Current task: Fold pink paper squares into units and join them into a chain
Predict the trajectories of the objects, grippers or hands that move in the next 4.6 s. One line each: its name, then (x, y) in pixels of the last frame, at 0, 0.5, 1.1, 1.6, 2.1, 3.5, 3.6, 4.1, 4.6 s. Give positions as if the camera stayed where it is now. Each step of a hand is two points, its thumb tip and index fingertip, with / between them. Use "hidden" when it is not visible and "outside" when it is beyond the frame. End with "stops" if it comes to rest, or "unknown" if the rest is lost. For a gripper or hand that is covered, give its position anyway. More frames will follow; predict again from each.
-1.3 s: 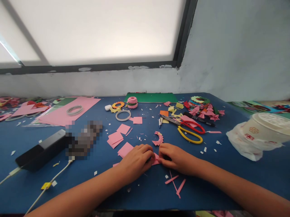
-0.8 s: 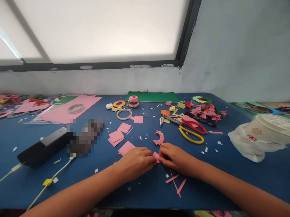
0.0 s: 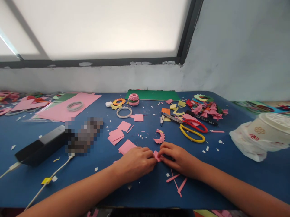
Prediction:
left hand: (155, 164)/(153, 164) (156, 163)/(153, 165) (155, 171)/(155, 165) (154, 166)/(153, 164) (153, 160)/(152, 164) (152, 159)/(157, 160) (152, 160)/(157, 163) (156, 163)/(154, 162) (158, 157)/(158, 158)
right hand: (162, 158)/(159, 160) (159, 156)/(163, 160) (159, 157)/(160, 157) (164, 162)/(160, 160) (161, 161)/(162, 162) (164, 157)/(158, 159) (164, 158)/(159, 161) (162, 158)/(162, 160) (160, 152)/(160, 155)

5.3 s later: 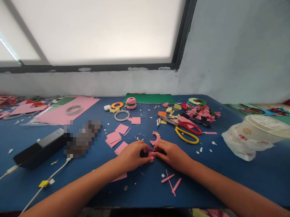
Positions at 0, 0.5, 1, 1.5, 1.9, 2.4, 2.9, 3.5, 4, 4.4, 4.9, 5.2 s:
small folded pink paper square: (152, 156) (152, 152) (154, 152) (152, 163) (152, 165) (153, 163) (153, 165) (152, 167) (155, 154) (159, 159) (155, 167) (154, 167)
left hand: (154, 159)/(151, 154) (151, 155)/(153, 153) (149, 152)/(153, 153) (147, 161)/(149, 166) (146, 173)/(149, 168) (148, 163)/(150, 164) (148, 161)/(147, 162) (154, 167)/(148, 164) (152, 159)/(158, 155) (152, 161)/(157, 161) (149, 166)/(150, 168) (147, 166)/(151, 169)
right hand: (153, 153)/(155, 153) (155, 153)/(156, 154) (156, 152)/(153, 154) (157, 161)/(155, 166) (157, 164)/(156, 164) (155, 160)/(151, 156) (156, 159)/(154, 160) (156, 167)/(156, 165) (157, 155)/(159, 158) (162, 162)/(168, 164) (158, 166)/(164, 168) (157, 166)/(165, 166)

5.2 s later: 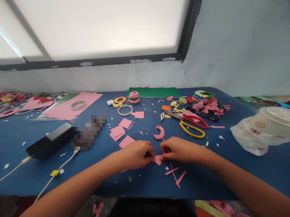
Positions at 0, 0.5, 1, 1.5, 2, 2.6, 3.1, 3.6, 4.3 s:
left hand: (151, 159)/(154, 162) (153, 160)/(154, 158) (152, 157)/(155, 157) (153, 158)/(154, 159) (152, 161)/(152, 161) (153, 161)/(152, 161) (150, 157)/(152, 157) (152, 158)/(154, 160) (145, 163)/(149, 166)
right hand: (161, 159)/(169, 159) (162, 158)/(160, 158) (162, 158)/(158, 157) (160, 157)/(159, 161) (165, 159)/(159, 160) (165, 158)/(164, 157) (160, 154)/(159, 154) (162, 156)/(160, 159) (170, 157)/(163, 157)

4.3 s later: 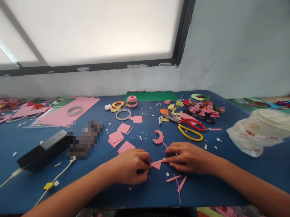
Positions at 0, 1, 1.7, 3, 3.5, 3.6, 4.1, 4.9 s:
small folded pink paper square: (157, 164) (156, 164) (154, 149) (155, 169) (162, 157) (163, 157) (161, 143) (160, 155)
left hand: (145, 171)/(150, 173) (154, 164)/(152, 162) (153, 152)/(152, 153) (159, 177)/(156, 173) (158, 161)/(157, 159) (157, 159)/(158, 157) (159, 149)/(162, 145) (161, 149)/(162, 153)
right hand: (171, 163)/(163, 163) (160, 166)/(160, 163) (156, 152)/(155, 152) (157, 186)/(163, 177) (163, 163)/(163, 161) (164, 160)/(163, 160) (162, 147)/(159, 149) (163, 149)/(162, 156)

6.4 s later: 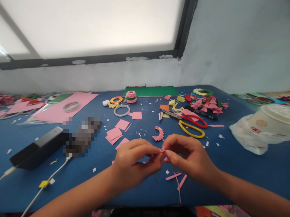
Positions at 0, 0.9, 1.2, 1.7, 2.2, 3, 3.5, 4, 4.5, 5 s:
small folded pink paper square: (163, 152) (164, 156) (167, 157) (167, 161) (168, 162) (162, 142) (159, 141) (156, 137) (156, 140) (160, 154)
left hand: (162, 155)/(163, 156) (163, 160)/(166, 159) (165, 162)/(170, 160) (167, 169)/(170, 169) (170, 169)/(169, 165) (156, 145)/(156, 144) (155, 142)/(156, 143) (154, 139)/(155, 133) (156, 140)/(155, 138) (162, 162)/(158, 161)
right hand: (164, 152)/(164, 155) (166, 154)/(166, 158) (170, 155)/(169, 160) (173, 163)/(170, 169) (171, 171)/(171, 172) (162, 144)/(158, 143) (161, 144)/(157, 147) (161, 136)/(158, 143) (158, 141)/(156, 139) (163, 156)/(162, 158)

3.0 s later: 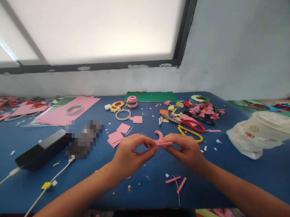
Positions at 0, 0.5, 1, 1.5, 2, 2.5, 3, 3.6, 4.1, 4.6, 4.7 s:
small folded pink paper square: (162, 144) (160, 143) (156, 140) (156, 142) (160, 156) (161, 170) (161, 171) (159, 149) (157, 151) (157, 147) (157, 147)
left hand: (157, 147)/(157, 146) (156, 144)/(157, 145) (155, 141)/(156, 136) (157, 143)/(156, 141) (162, 163)/(159, 162) (163, 181)/(158, 171) (166, 186)/(161, 174) (162, 152)/(160, 148) (159, 155)/(161, 153) (158, 149)/(161, 149) (157, 148)/(160, 146)
right hand: (162, 146)/(159, 146) (161, 147)/(158, 149) (162, 139)/(159, 146) (159, 143)/(156, 142) (163, 158)/(162, 159) (161, 176)/(163, 171) (160, 174)/(167, 168) (160, 152)/(157, 155) (160, 153)/(156, 155) (157, 150)/(159, 158) (158, 147)/(161, 155)

